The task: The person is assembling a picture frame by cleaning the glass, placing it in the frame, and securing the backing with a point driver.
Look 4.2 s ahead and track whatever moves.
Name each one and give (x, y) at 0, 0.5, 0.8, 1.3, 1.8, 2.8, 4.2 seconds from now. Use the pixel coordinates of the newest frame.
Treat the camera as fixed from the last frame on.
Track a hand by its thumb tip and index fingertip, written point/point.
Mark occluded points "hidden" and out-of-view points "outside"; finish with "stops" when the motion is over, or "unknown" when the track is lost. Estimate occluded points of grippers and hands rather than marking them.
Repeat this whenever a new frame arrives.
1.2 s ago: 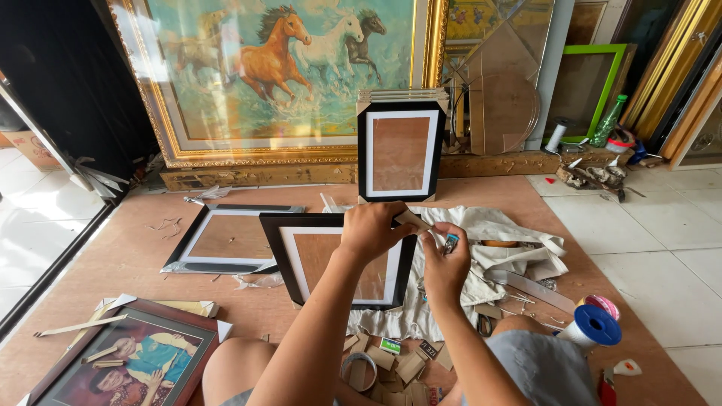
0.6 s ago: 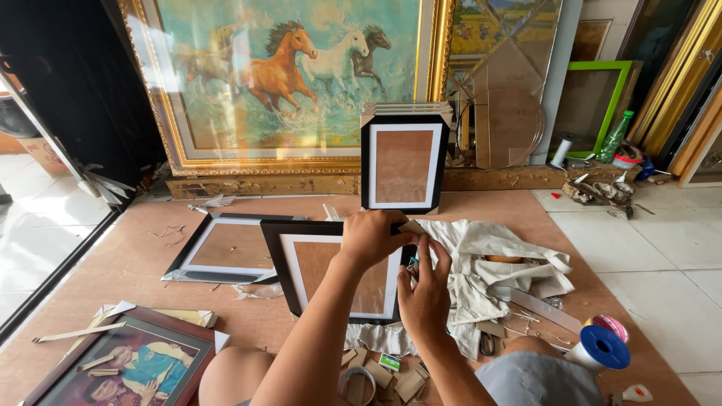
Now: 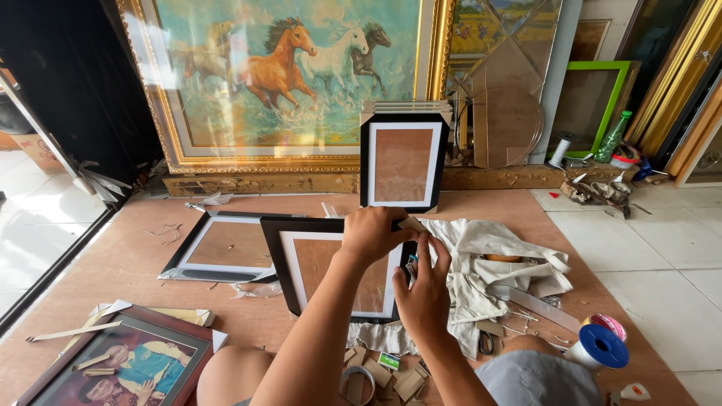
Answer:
metal and teal stapler: (412, 268) (415, 266) (415, 265) (429, 267) (429, 266) (417, 257) (441, 306)
cardboard corner protector: (413, 226) (413, 224) (412, 224) (416, 229) (414, 230) (413, 226) (417, 253)
left hand: (418, 234)/(398, 230) (411, 235)/(403, 222) (411, 235)/(403, 224) (413, 235)/(404, 226) (409, 249)/(405, 223) (413, 236)/(401, 226) (413, 261)/(408, 251)
right hand: (400, 271)/(421, 234) (398, 271)/(421, 235) (398, 271)/(421, 234) (415, 244)/(417, 238) (417, 239)/(422, 239) (407, 258)/(423, 230) (422, 263)/(421, 266)

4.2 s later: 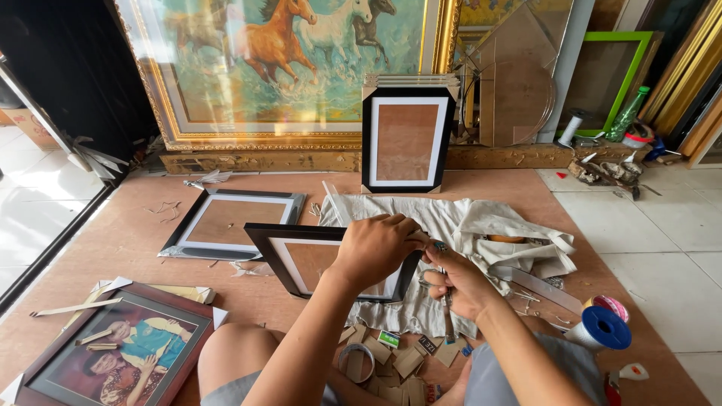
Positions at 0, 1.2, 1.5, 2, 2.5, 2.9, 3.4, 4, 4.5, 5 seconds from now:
black picture frame with white mat: (333, 263) (329, 267) (322, 272) (324, 304) (322, 324) (321, 325) (322, 325) (312, 282) (336, 268) (340, 265)
metal and teal stapler: (443, 291) (443, 284) (469, 293) (445, 292) (426, 335) (424, 336) (429, 345) (447, 295) (454, 251) (459, 257)
cardboard corner protector: (420, 237) (417, 240) (418, 257) hidden hidden hidden hidden (406, 298) (415, 253) (415, 241)
left hand: (415, 246)/(410, 235) (412, 248)/(408, 238) (419, 266)/(411, 252) (422, 314)/(415, 306) (405, 343)/(410, 342) (405, 346)/(407, 345) (402, 349)/(403, 348) (401, 306)/(400, 292) (410, 249)/(402, 245) (412, 236)/(408, 234)
right hand: (424, 247)/(424, 250) (421, 252)/(418, 255) (450, 236)/(443, 264) (441, 318)/(435, 277) (414, 361)/(415, 315) (414, 364)/(418, 324) (414, 360)/(419, 332) (418, 311)/(413, 288) (428, 252)/(427, 245) (425, 236)/(428, 235)

